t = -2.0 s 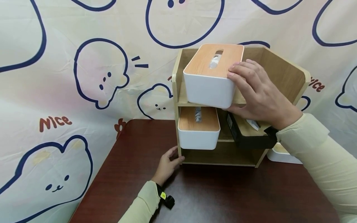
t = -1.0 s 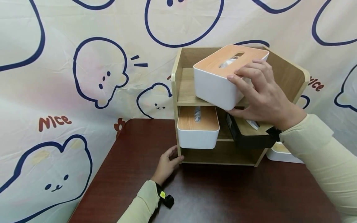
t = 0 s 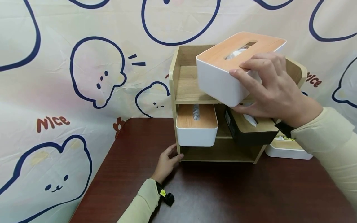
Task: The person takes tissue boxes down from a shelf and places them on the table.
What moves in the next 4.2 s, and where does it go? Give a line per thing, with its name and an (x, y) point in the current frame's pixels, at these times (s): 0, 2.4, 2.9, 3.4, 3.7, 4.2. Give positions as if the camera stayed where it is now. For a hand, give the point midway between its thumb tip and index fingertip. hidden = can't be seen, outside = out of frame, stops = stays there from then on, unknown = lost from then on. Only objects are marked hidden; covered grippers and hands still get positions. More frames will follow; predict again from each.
white tissue box with wooden lid: (239, 67) hidden hidden (306, 48) (310, 51) (330, 52)

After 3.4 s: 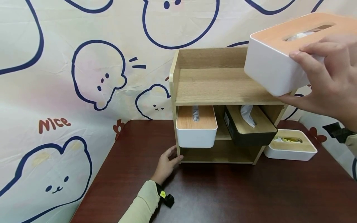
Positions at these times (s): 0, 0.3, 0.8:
white tissue box with wooden lid: (300, 52) (305, 54) (324, 55)
right hand: (290, 77) (293, 81) (303, 83)

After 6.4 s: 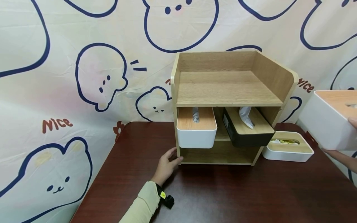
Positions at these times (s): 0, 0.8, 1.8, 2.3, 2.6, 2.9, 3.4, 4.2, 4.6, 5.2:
white tissue box with wooden lid: hidden hidden (333, 142) (331, 148) (331, 149) (330, 151) (326, 155) (325, 162) (322, 167) (316, 172)

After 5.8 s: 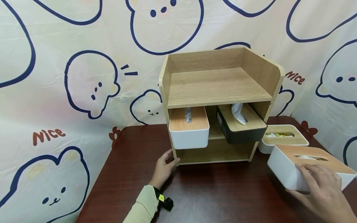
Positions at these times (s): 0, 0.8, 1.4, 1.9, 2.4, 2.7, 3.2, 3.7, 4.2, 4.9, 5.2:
white tissue box with wooden lid: (308, 166) (306, 170) (308, 171) (306, 172) (303, 173) (303, 173) (303, 174) (305, 175) (306, 178) (302, 176) (302, 176)
right hand: (289, 182) (288, 184) (287, 186) (285, 188) (280, 190) (278, 190) (279, 191) (279, 194) (279, 199) (276, 198) (273, 193)

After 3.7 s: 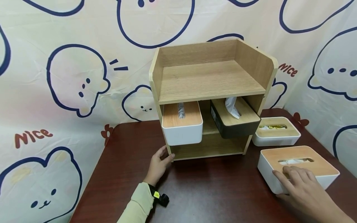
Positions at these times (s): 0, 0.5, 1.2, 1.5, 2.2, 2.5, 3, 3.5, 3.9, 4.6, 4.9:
right hand: (272, 187) (272, 192) (269, 190) (266, 187) (262, 176) (262, 170) (258, 161) (258, 156) (259, 152) (259, 134) (255, 126)

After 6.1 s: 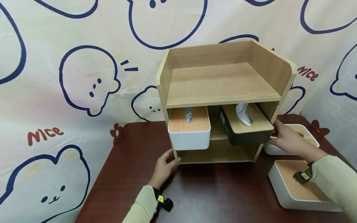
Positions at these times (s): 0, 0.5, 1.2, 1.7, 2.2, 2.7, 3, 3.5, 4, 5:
left hand: (174, 152) (174, 153) (174, 152) (174, 160) (174, 164) (195, 170) (211, 170) (224, 171) (236, 163) (268, 133)

